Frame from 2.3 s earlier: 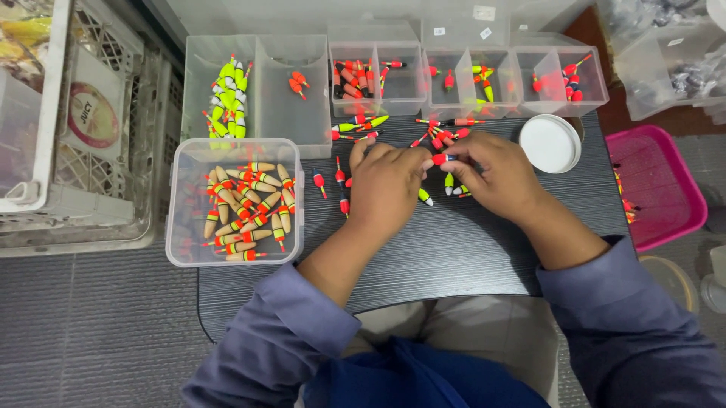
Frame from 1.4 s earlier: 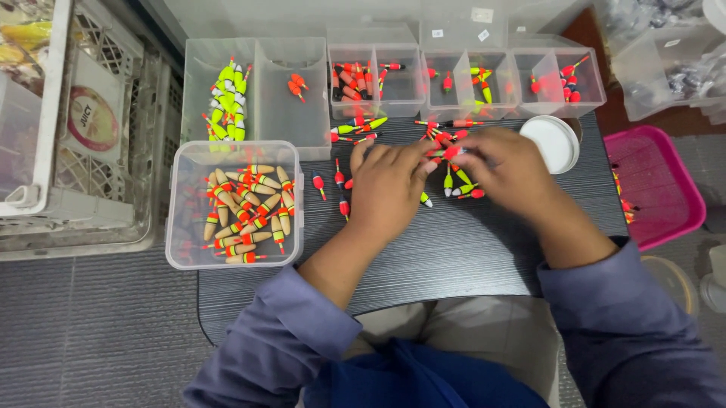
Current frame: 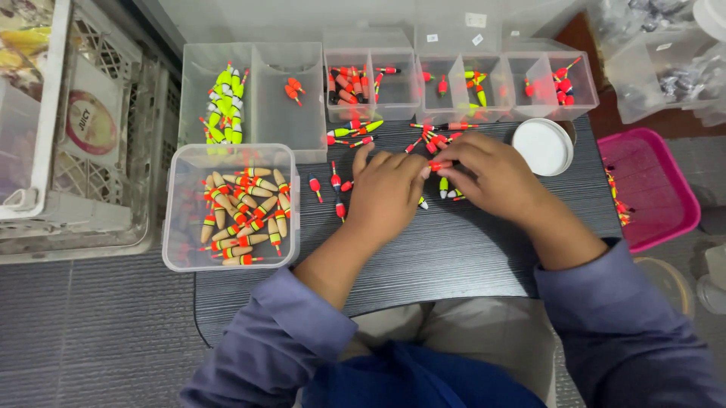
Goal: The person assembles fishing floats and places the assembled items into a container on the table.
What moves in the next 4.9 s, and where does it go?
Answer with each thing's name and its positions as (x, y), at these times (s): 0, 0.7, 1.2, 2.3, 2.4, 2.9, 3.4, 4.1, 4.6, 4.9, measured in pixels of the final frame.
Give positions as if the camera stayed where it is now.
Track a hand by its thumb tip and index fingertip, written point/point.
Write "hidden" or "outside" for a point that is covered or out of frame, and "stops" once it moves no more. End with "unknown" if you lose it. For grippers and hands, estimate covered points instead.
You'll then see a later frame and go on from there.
right hand: (439, 173)/(436, 158) (455, 159)/(454, 149) (450, 161)/(449, 145) (446, 163)/(447, 147) (447, 162)/(448, 146) (447, 164)/(449, 150) (444, 164)/(445, 150) (452, 157)/(451, 147) (460, 150)/(457, 166) (453, 162)/(454, 142)

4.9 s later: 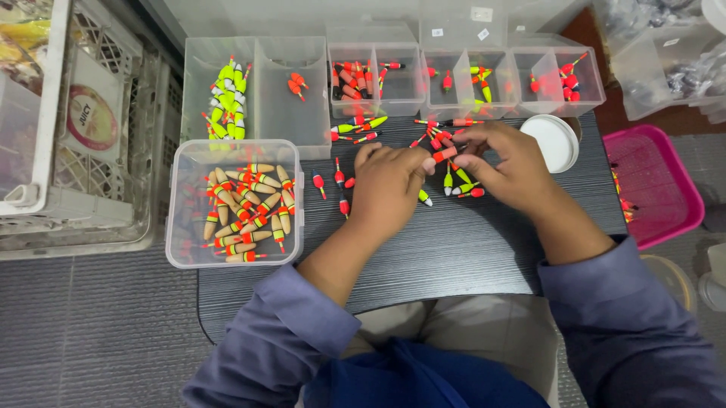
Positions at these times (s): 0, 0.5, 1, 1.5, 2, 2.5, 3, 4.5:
orange and red float with black tip: (446, 154) (447, 158) (421, 103) hidden hidden hidden hidden hidden
yellow float with white tip: (448, 181) (448, 181) (448, 181) (448, 181) (447, 168) (433, 160) (443, 161) (445, 167)
left hand: (431, 164)/(428, 170) (430, 167)/(429, 166) (403, 148)/(393, 127) (407, 153)/(408, 141) (428, 169)/(427, 154) (424, 160)/(425, 157) (437, 162)/(435, 151) (445, 174)/(445, 161)
right hand: (455, 159)/(457, 138) (449, 157)/(446, 146) (431, 112)/(435, 100) (461, 175)/(458, 166) (446, 176)/(445, 158) (443, 161)/(443, 159) (450, 155)/(453, 161) (457, 158)/(455, 173)

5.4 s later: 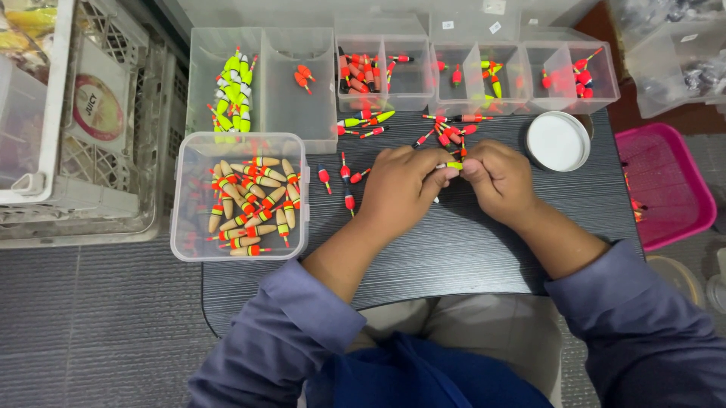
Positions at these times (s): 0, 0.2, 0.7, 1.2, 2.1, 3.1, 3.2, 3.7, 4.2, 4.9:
yellow float with white tip: (453, 165) (453, 164) (454, 165) (453, 164) (448, 99) hidden hidden hidden hidden hidden
red float with dark navy tip: (345, 171) (345, 171) (345, 171) (345, 171) (345, 171) (345, 174) (349, 164) (454, 150) (456, 155) (456, 157)
left hand: (453, 171)/(454, 160) (455, 173)/(455, 157) (453, 173)/(450, 159) (452, 172)/(451, 162) (446, 171)/(438, 148) (441, 181)/(438, 158) (441, 182)/(440, 156) (453, 159)/(445, 150) (460, 162)/(450, 159) (456, 162)/(454, 148)
right hand: (465, 157)/(463, 175) (466, 158)/(464, 174) (467, 157)/(465, 174) (466, 155)/(465, 176) (467, 100)/(460, 121) (356, 170)/(353, 167) (361, 161)/(359, 154) (461, 154)/(458, 149) (467, 156)/(463, 169) (471, 147)/(468, 167)

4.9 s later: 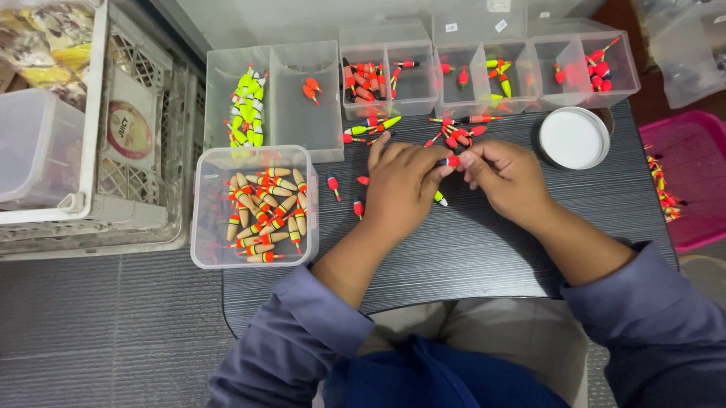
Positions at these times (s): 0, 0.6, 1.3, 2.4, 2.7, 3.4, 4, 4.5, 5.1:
red float with dark navy tip: (450, 162) (450, 162) (454, 162) (515, 105) hidden hidden hidden hidden hidden
red float with blue tip and white band: (502, 190) (502, 190) (502, 190) (502, 190) (502, 190) (490, 187) (464, 176) (465, 164) (460, 163)
left hand: (448, 168)/(446, 153) (452, 170)/(446, 155) (448, 164)/(448, 152) (450, 163)/(441, 130) (449, 162)/(444, 133) (453, 175)/(457, 151) (453, 174)/(452, 167) stops
right hand: (464, 152)/(463, 172) (463, 153)/(461, 169) (466, 152)/(464, 166) (538, 110)/(525, 114) (632, 70)/(658, 44) (483, 197)/(484, 180) (458, 183)/(462, 171) (465, 169)/(469, 158) (462, 163)/(466, 160)

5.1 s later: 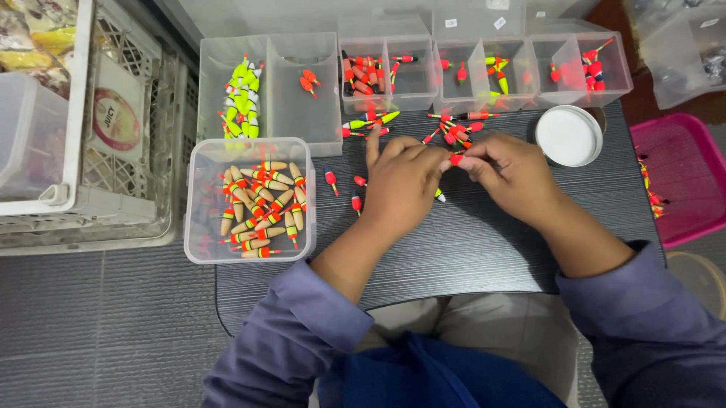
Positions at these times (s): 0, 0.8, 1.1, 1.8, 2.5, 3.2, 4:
red float with blue tip and white band: (456, 160) (456, 155) (456, 157) (457, 157) (459, 157) (605, 66) hidden
left hand: (446, 164)/(446, 159) (446, 161)/(441, 158) (449, 163)/(444, 159) (448, 162)/(444, 160) (450, 163)/(444, 162) (457, 158)/(459, 127) (220, 264)/(246, 266)
right hand: (460, 159)/(464, 156) (455, 166)/(459, 148) (463, 155)/(463, 160) (456, 166)/(455, 150) (456, 161)/(456, 150) (589, 82)/(602, 71) (615, 209)/(622, 218)

